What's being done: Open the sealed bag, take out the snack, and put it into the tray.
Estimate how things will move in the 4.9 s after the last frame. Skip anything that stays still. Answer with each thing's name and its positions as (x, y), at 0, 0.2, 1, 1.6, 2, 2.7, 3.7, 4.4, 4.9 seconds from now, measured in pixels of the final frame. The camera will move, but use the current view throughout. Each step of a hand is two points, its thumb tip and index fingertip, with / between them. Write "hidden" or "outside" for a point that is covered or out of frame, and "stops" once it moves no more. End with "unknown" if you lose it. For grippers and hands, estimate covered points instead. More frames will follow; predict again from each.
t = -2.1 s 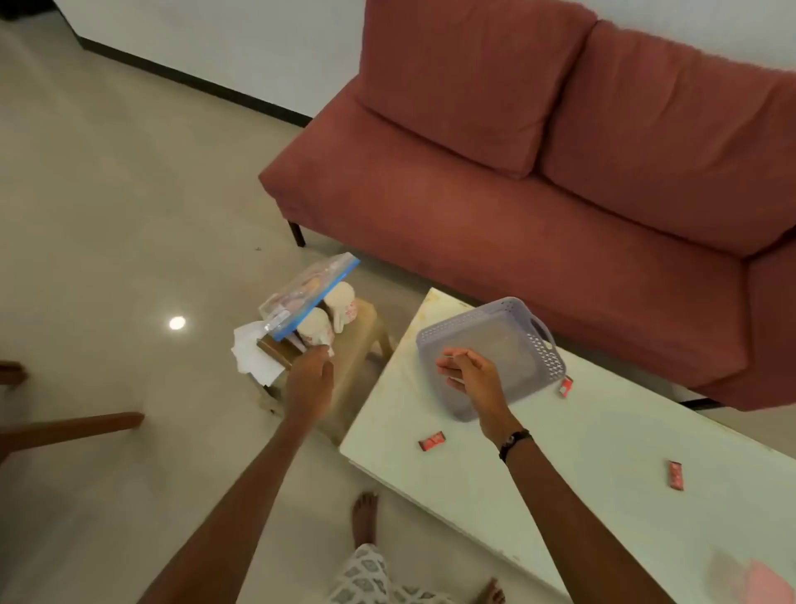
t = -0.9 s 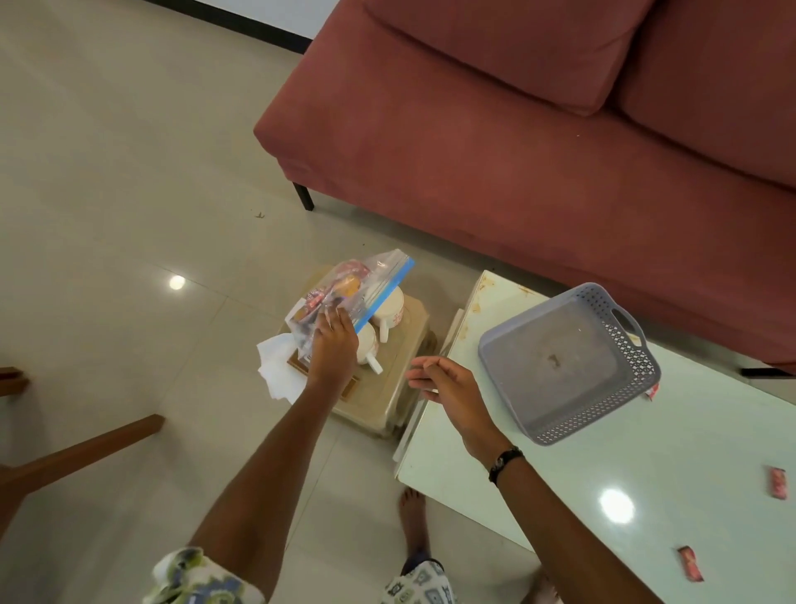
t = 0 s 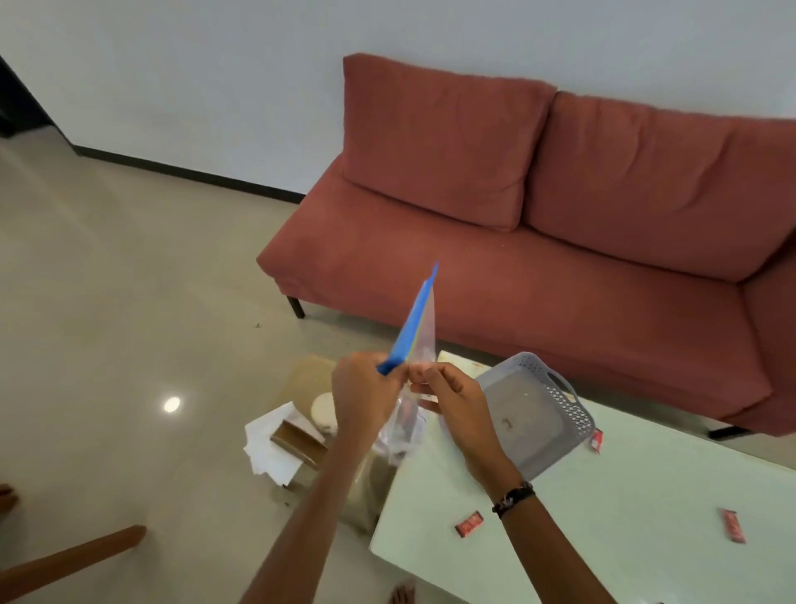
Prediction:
clear zip bag with blue seal: (413, 361) (503, 447) (783, 600) outside outside outside outside outside outside
left hand: (411, 361)/(400, 382) (501, 447)/(493, 462) outside outside outside outside outside outside outside
right hand: (425, 366)/(411, 375) (508, 420)/(501, 454) outside outside outside outside outside outside outside

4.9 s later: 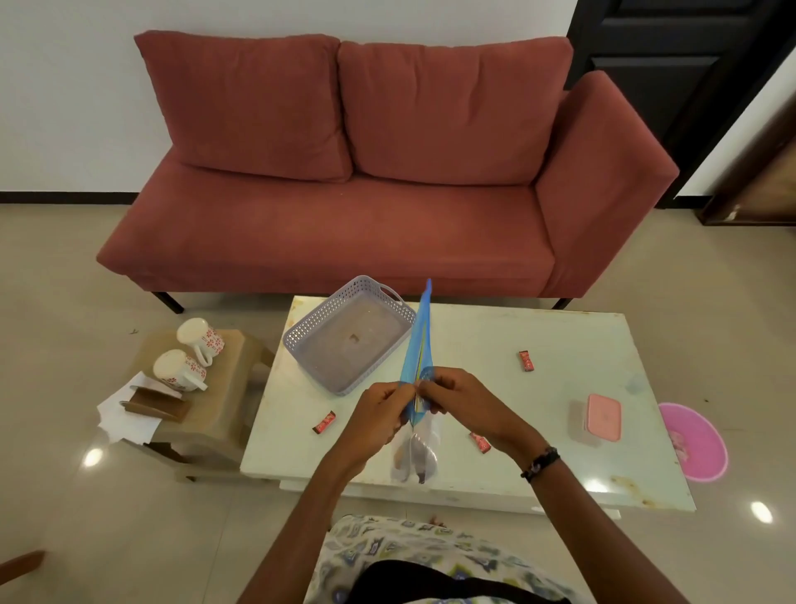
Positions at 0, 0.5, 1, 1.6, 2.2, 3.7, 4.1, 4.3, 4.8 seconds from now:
clear zip bag with blue seal: (418, 380) (404, 396) (396, 401) (404, 415) (416, 407) (319, 303) (319, 298) (328, 307) (325, 315)
salted peanuts packet: hidden hidden hidden hidden hidden (334, 257) (367, 248) (366, 281) (366, 296)
left hand: (409, 389)/(409, 412) (401, 385)/(384, 407) (391, 386)/(376, 389) (388, 378)/(379, 389) (358, 355)/(355, 356) (265, 281)/(278, 286) (267, 288)/(276, 291) (278, 295)/(286, 296) (285, 300)/(289, 309)
right hand: (420, 383)/(421, 404) (424, 389)/(447, 410) (397, 377)/(405, 385) (402, 359)/(411, 370) (460, 359)/(461, 365) (347, 239)/(350, 238) (380, 236)/(379, 236) (369, 262)/(376, 269) (373, 282)/(373, 282)

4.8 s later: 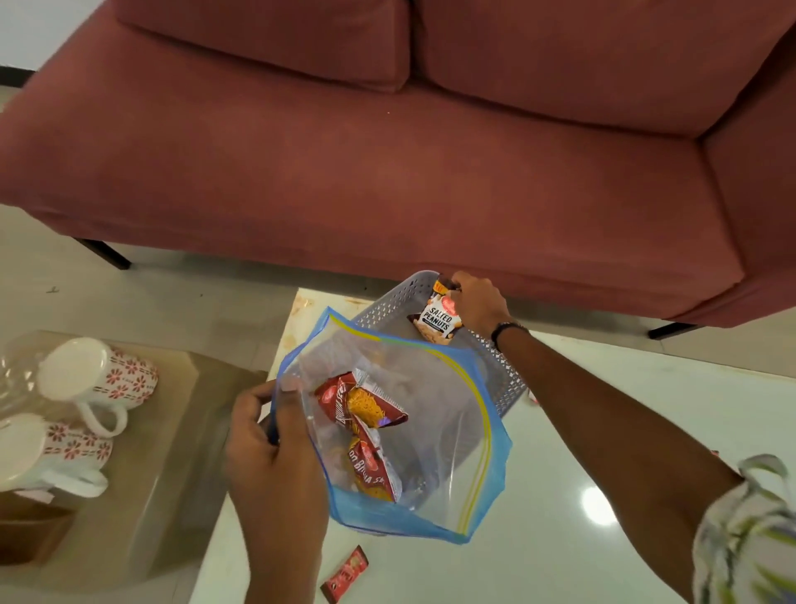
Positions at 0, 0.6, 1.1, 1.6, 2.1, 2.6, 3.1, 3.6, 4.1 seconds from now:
clear zip bag with blue seal: (396, 430) (372, 452) (380, 498) (399, 455) (392, 420) (384, 443) (377, 447) (378, 473) (375, 449)
red and yellow aloo bhujia packet: (371, 463) (351, 487) (360, 475) (394, 396) (531, 272) (480, 355) (493, 356) stops
red and yellow aloo bhujia packet: (361, 401) (334, 418) (328, 446) (353, 449) (364, 438) (360, 434) (355, 438) (357, 433) (359, 430)
left hand: (287, 378)/(297, 398) (300, 433)/(290, 433) (309, 469)/(284, 454) (306, 421)/(284, 416) (311, 404)/(289, 402) (315, 430)/(285, 427) (328, 449)/(295, 433) (327, 460)/(289, 442) (321, 460)/(288, 442)
right hand: (458, 293)/(455, 290) (393, 371)/(378, 382) (365, 462)/(368, 452) (419, 385)/(433, 375) (565, 252)/(579, 249) (499, 336)/(495, 329) (395, 409)/(379, 413) (327, 418)/(326, 415) (362, 411)/(367, 399)

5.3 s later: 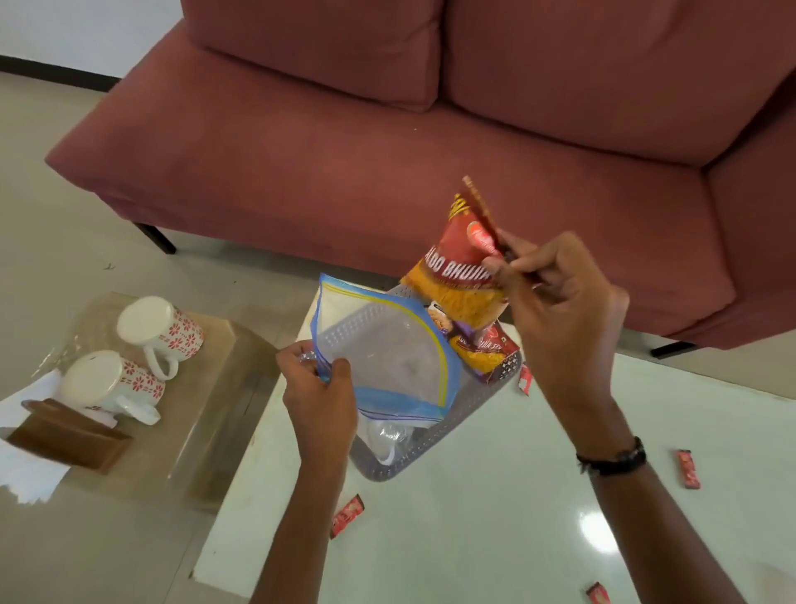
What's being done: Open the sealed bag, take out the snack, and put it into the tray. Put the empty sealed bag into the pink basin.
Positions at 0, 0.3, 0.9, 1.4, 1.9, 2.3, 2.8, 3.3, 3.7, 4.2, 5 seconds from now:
clear zip bag with blue seal: (386, 361) (381, 363) (378, 370) (390, 353) (469, 410) (547, 504) (783, 590) outside outside outside outside
red and yellow aloo bhujia packet: (460, 264) (471, 301) (443, 331) (439, 343) stops
left hand: (339, 358)/(319, 344) (338, 362)/(317, 350) (335, 362)/(307, 355) (346, 361)/(322, 352) (384, 395)/(332, 382) (438, 442)/(438, 438) (664, 522)/(683, 524) outside outside outside outside
right hand: (499, 261)/(521, 279) (489, 295)/(501, 307) (460, 342)/(457, 343) (404, 494)/(450, 399) (585, 396)/(570, 402) (682, 446)/(656, 438) outside outside outside outside outside

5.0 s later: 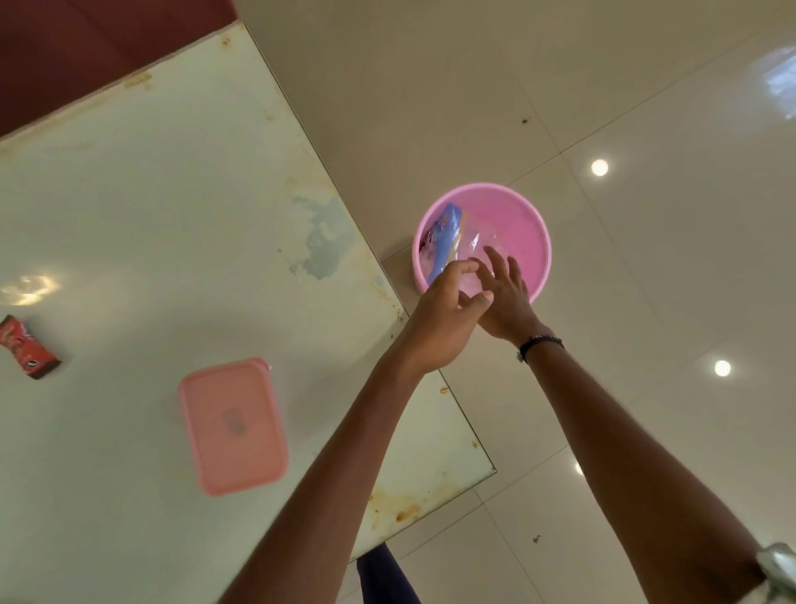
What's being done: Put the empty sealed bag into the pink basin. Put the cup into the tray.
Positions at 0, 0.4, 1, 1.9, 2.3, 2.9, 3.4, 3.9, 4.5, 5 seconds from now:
left hand: (491, 289)/(485, 264) (426, 277)/(427, 240) outside outside outside outside outside outside outside outside
right hand: (455, 297)/(472, 263) (470, 243)/(448, 252) outside outside outside outside outside outside outside outside

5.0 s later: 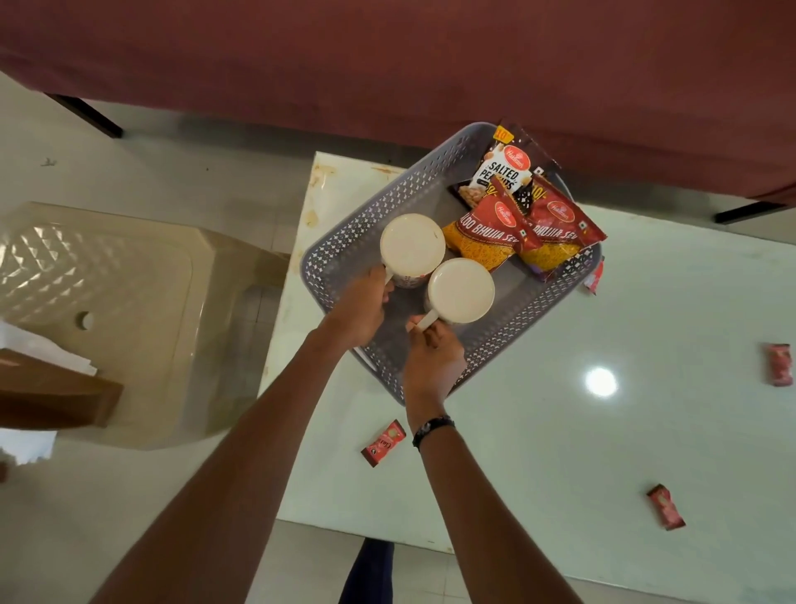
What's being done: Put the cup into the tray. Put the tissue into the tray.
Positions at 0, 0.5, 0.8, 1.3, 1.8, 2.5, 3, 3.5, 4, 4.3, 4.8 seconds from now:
brown wooden tissue holder: (52, 392) (52, 392) (52, 392) (23, 391) (38, 385) (371, 291) (379, 322) stops
left hand: (378, 306)/(387, 281) (356, 293)/(358, 269) (227, 343)/(235, 320) outside outside (371, 331)/(342, 287) (380, 342)/(356, 313) (373, 338)/(352, 314) (86, 395)/(72, 371) outside outside
right hand: (415, 323)/(417, 314) (432, 344)/(431, 329) (326, 344)/(310, 331) outside (24, 390)/(24, 382) (403, 320)/(397, 304) (407, 331)/(402, 330) (400, 324)/(409, 307) (140, 344)/(140, 334) (23, 367)/(31, 353) (50, 374)/(46, 345)

